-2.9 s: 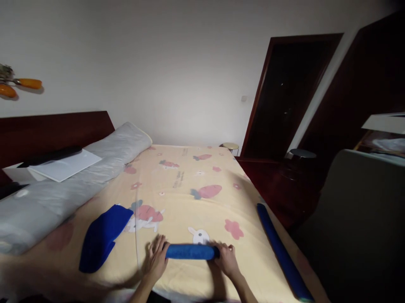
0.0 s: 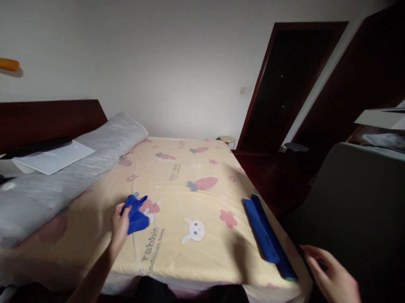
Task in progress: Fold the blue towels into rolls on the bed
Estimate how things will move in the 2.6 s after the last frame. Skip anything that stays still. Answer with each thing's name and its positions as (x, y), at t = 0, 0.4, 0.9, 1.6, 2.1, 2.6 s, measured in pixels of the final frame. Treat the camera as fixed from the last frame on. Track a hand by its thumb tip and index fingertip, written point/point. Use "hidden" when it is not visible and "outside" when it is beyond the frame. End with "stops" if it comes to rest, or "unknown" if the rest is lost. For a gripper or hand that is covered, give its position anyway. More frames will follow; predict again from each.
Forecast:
royal blue towel: (135, 214) (212, 249) (210, 263) (213, 270) (212, 266) (218, 264)
left hand: (130, 205)/(129, 205) (197, 241)/(192, 232) (209, 276)/(217, 266) (183, 233)/(179, 230) (159, 241)/(161, 237) (129, 234)/(131, 232)
right hand: (305, 254)/(297, 251) (213, 267)/(207, 254) (219, 268)/(217, 273) (251, 239)/(250, 244) (259, 244)/(261, 245) (273, 271)/(269, 268)

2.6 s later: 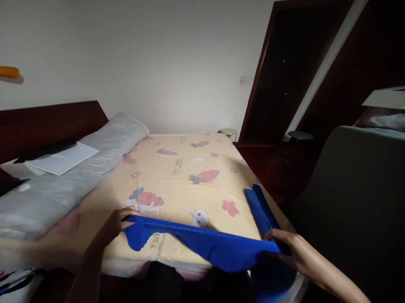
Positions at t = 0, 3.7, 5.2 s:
royal blue towel: (218, 246) (191, 222) (192, 223)
left hand: (136, 223)/(138, 222) (126, 232)/(122, 236) (171, 206)/(172, 199)
right hand: (270, 251)/(267, 248) (255, 250)/(254, 253) (211, 206)/(212, 200)

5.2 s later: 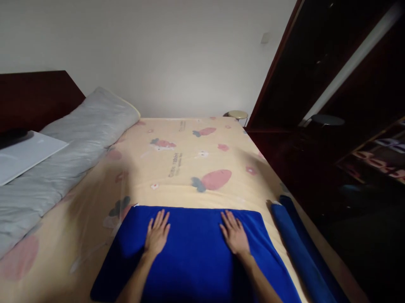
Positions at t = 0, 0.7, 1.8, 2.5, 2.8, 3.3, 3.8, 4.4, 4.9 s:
left hand: (167, 225)/(169, 213) (169, 224)/(172, 212) (195, 246)/(198, 229) (122, 266)/(123, 245) (180, 263)/(185, 244) (192, 269)/(198, 251) (155, 269)/(159, 244) (192, 248)/(196, 229) (146, 220)/(144, 210)
right hand: (221, 226)/(222, 214) (217, 227)/(217, 214) (205, 242)/(203, 226) (264, 278)/(274, 260) (207, 263)/(207, 243) (200, 268)/(196, 248) (248, 268)/(247, 245) (197, 252)/(192, 234) (243, 223)/(246, 212)

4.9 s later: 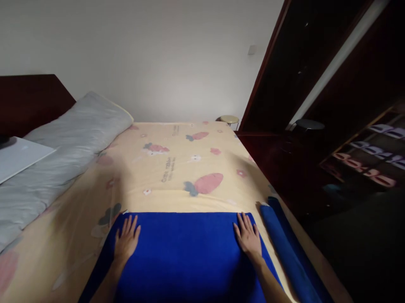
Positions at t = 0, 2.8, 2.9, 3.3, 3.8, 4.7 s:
royal blue towel: (187, 258) (161, 300) outside outside (189, 235) (192, 257)
left hand: (138, 227)/(136, 217) (69, 253)/(79, 228) (45, 278)/(72, 235) (87, 286)/(101, 257) (94, 226)/(101, 212) unknown
right hand: (234, 225)/(237, 214) (301, 264)/(279, 219) (312, 279)/(280, 231) (277, 281)/(272, 256) (281, 228)/(273, 217) (235, 301)/(230, 297)

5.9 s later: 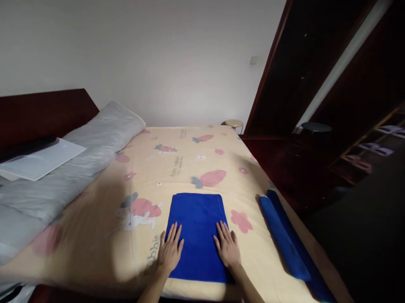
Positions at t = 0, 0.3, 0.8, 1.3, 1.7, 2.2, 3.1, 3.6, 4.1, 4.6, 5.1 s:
left hand: (181, 240)/(182, 226) (190, 232)/(193, 218) (182, 203)/(181, 195) (194, 220)/(196, 209) (193, 249)/(197, 234) (179, 260)/(184, 244) (158, 268)/(174, 256) (156, 273)/(171, 265) (157, 273)/(164, 274) (162, 266)/(161, 270) (160, 266)/(161, 270)
right hand: (213, 237)/(214, 224) (200, 233)/(197, 221) (212, 205)/(214, 197) (198, 220)/(197, 211) (201, 250)/(201, 234) (213, 260)/(212, 243) (228, 271)/(218, 254) unknown

